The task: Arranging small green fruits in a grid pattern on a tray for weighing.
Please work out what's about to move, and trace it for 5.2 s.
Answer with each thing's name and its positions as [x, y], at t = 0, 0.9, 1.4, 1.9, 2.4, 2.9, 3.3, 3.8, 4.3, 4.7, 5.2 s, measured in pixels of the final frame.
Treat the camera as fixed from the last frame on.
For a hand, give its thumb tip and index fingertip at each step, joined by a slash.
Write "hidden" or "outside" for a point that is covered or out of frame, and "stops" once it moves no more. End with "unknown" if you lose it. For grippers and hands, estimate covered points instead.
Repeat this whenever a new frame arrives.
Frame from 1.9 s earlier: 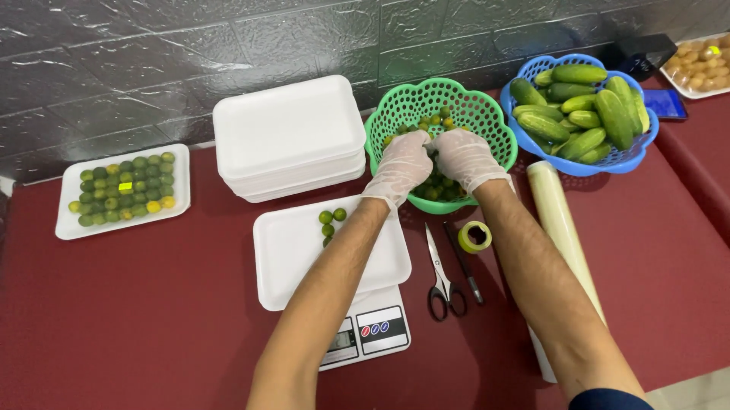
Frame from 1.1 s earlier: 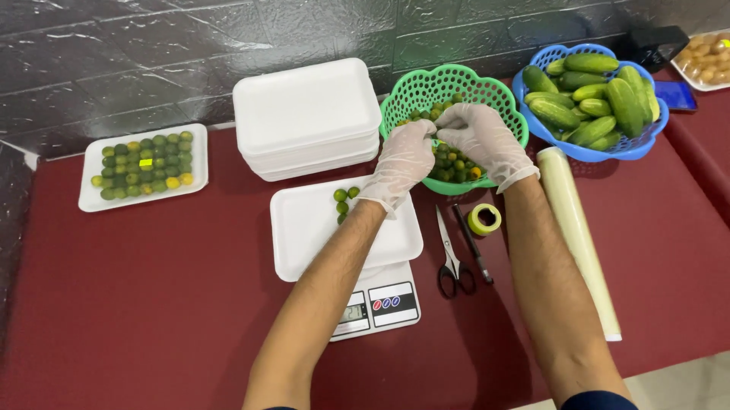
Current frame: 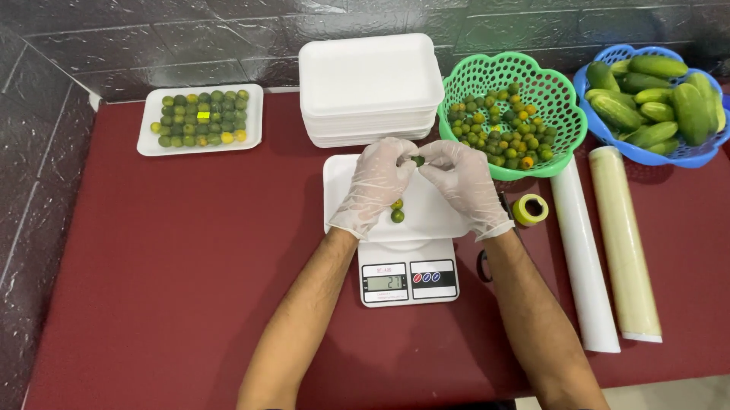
small dark green citrus fruit: [419, 161] [408, 176] stops
small light green citrus fruit: hidden hidden hidden hidden hidden hidden hidden hidden [510, 117] [481, 118] [432, 145]
left hand: [414, 165]/[418, 152] [403, 179]/[407, 169] [399, 174]/[403, 164] [391, 168]/[395, 162] [439, 138]/[444, 130] [500, 126]/[507, 120] [498, 135]/[510, 128] [496, 140]/[508, 128] [504, 117]/[512, 107] [477, 122]/[481, 111] [431, 151]/[434, 137]
right hand: [419, 172]/[420, 152] [409, 188]/[408, 172] [409, 189]/[410, 170] [414, 187]/[416, 167] [535, 97]/[533, 85] [531, 114]/[529, 104] [534, 125]/[526, 122] [521, 138]/[516, 134] [518, 129]/[515, 114] [492, 126]/[484, 107] [435, 157]/[437, 134]

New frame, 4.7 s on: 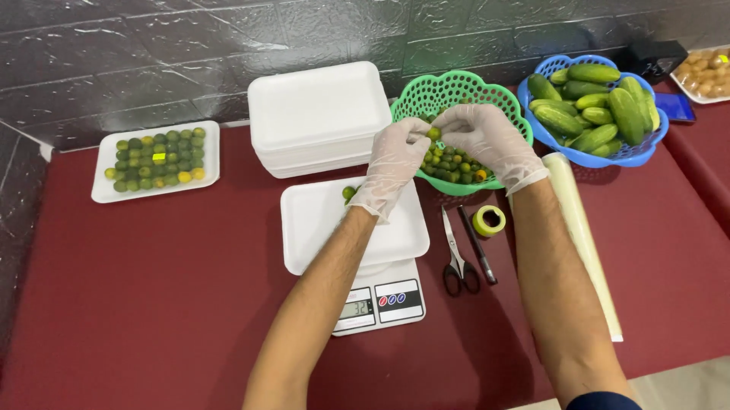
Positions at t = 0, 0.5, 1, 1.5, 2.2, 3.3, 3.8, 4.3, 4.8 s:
small light green citrus fruit: [433, 133] [386, 166] [367, 196] [364, 207] [366, 208] hidden [365, 209] stops
left hand: [428, 139]/[432, 128] [386, 170]/[389, 156] [370, 203]/[371, 192] [364, 210]/[364, 202] [362, 206]/[365, 201] [442, 139]/[444, 137] [459, 145]/[464, 144] [454, 146]/[462, 142] [447, 143]/[455, 142]
right hand: [440, 142]/[431, 125] [390, 176]/[389, 154] [375, 201]/[370, 182] [365, 214]/[363, 198] [371, 216]/[366, 200] [500, 110]/[498, 99] [490, 145]/[482, 141] [481, 150]/[471, 145] [473, 151]/[466, 148]

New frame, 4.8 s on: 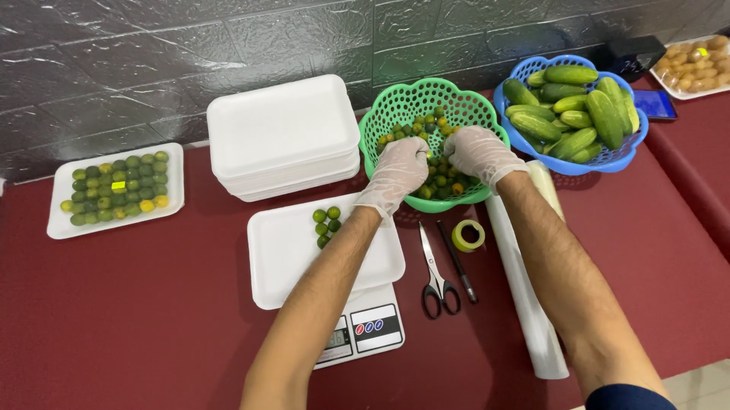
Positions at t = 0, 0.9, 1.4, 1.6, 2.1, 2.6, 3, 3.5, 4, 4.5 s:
small green citrus fruit: hidden hidden [420, 128] [411, 125] [368, 164] [344, 225] [343, 242] stops
left hand: [422, 155]/[431, 153] [409, 139]/[418, 133] [403, 139]/[413, 128] [401, 138]/[408, 116] [371, 171]/[368, 152] [346, 230]/[346, 217] [344, 248]/[344, 239] [342, 249]/[339, 241] [324, 238]/[326, 233] [334, 220]/[337, 214]
right hand: [451, 160]/[444, 156] [430, 147]/[422, 138] [423, 137]/[416, 119] [413, 136]/[407, 120] [364, 183]/[365, 155] [344, 239]/[343, 216] [347, 254]/[339, 236] [349, 256]/[342, 239] [352, 258]/[339, 238] [385, 214]/[380, 198]

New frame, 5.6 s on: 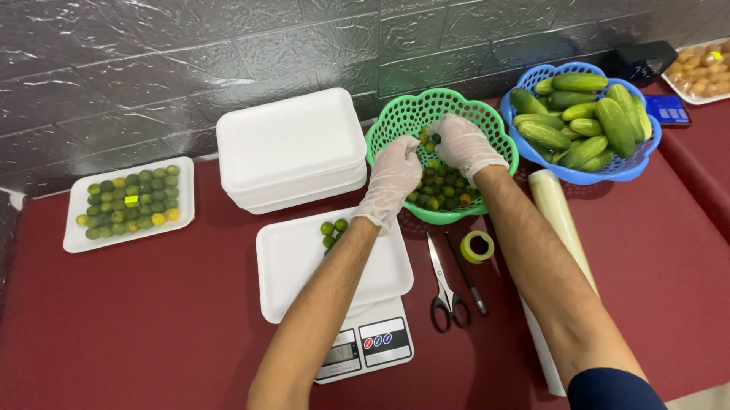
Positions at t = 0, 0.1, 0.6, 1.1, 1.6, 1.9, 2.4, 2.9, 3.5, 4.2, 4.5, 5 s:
small dark green citrus fruit: hidden hidden hidden hidden hidden [398, 166] [356, 237] [356, 276] [355, 282] stops
left hand: [413, 152]/[418, 143] [412, 151]/[417, 143] [410, 151]/[415, 144] [407, 152]/[413, 144] [405, 155]/[411, 149] [393, 170]/[398, 158] [359, 242]/[359, 224] [355, 276]/[353, 264] [354, 285]/[354, 275] [351, 285]/[347, 270] [359, 258]/[356, 245] [417, 183]/[419, 173]
right hand: [442, 148]/[429, 132] [441, 146]/[429, 129] [438, 145]/[426, 139] [445, 149]/[426, 142] [433, 151]/[420, 147] [403, 170]/[395, 155] [357, 251]/[354, 221] [355, 287]/[351, 268] [361, 293]/[355, 275] [361, 292]/[356, 275] [403, 239]/[404, 221] [437, 160]/[434, 149]

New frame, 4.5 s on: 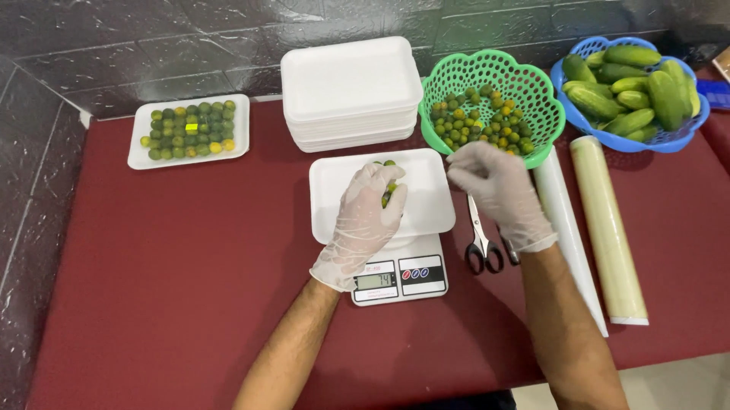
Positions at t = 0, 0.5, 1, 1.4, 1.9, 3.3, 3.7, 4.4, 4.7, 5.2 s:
small green citrus fruit: hidden hidden hidden [462, 121] [431, 150] [401, 170] [402, 170] hidden hidden hidden
left hand: [403, 188]/[401, 176] [461, 130]/[463, 122] [460, 120]/[463, 115] [452, 122]/[460, 116] [427, 152]/[433, 142] [394, 164]/[402, 165] [394, 163]/[402, 165] [425, 145]/[435, 138] [462, 130]/[469, 123] [454, 116]/[462, 108]
right hand: [445, 175]/[448, 158] [477, 118]/[475, 108] [467, 133]/[463, 127] [462, 127]/[458, 112] [431, 161]/[429, 139] [405, 179]/[401, 165] [404, 179]/[401, 164] [440, 146]/[443, 134] [517, 117]/[516, 106] [470, 134]/[465, 123]

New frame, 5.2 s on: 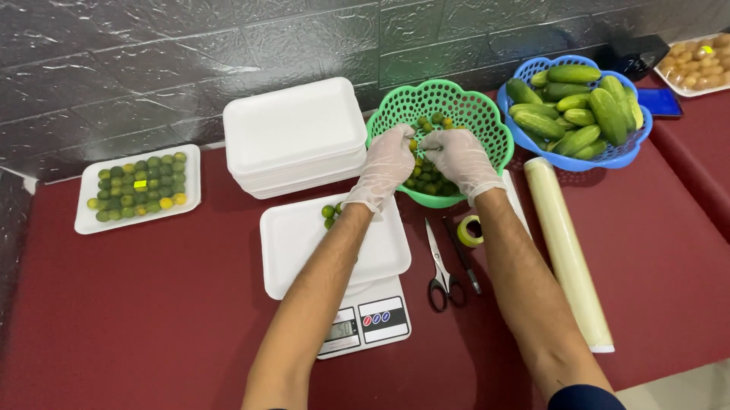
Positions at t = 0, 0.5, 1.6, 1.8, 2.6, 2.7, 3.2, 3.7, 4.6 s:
small green citrus fruit: hidden hidden [394, 172] [375, 190] [360, 208] [360, 210] stops
left hand: [406, 142]/[414, 132] [408, 149]/[414, 137] [393, 178]/[395, 161] [378, 193]/[377, 177] [356, 205]/[355, 198] [355, 206]/[356, 200] [350, 209]/[361, 206] [345, 212]/[361, 198] [343, 206]/[355, 197]
right hand: [426, 157]/[420, 146] [415, 158]/[411, 150] [392, 184]/[391, 163] [370, 208]/[369, 179] [361, 218]/[354, 204] [360, 221]/[355, 207] [359, 222]/[357, 211] [360, 221]/[357, 208] [365, 212]/[359, 204]

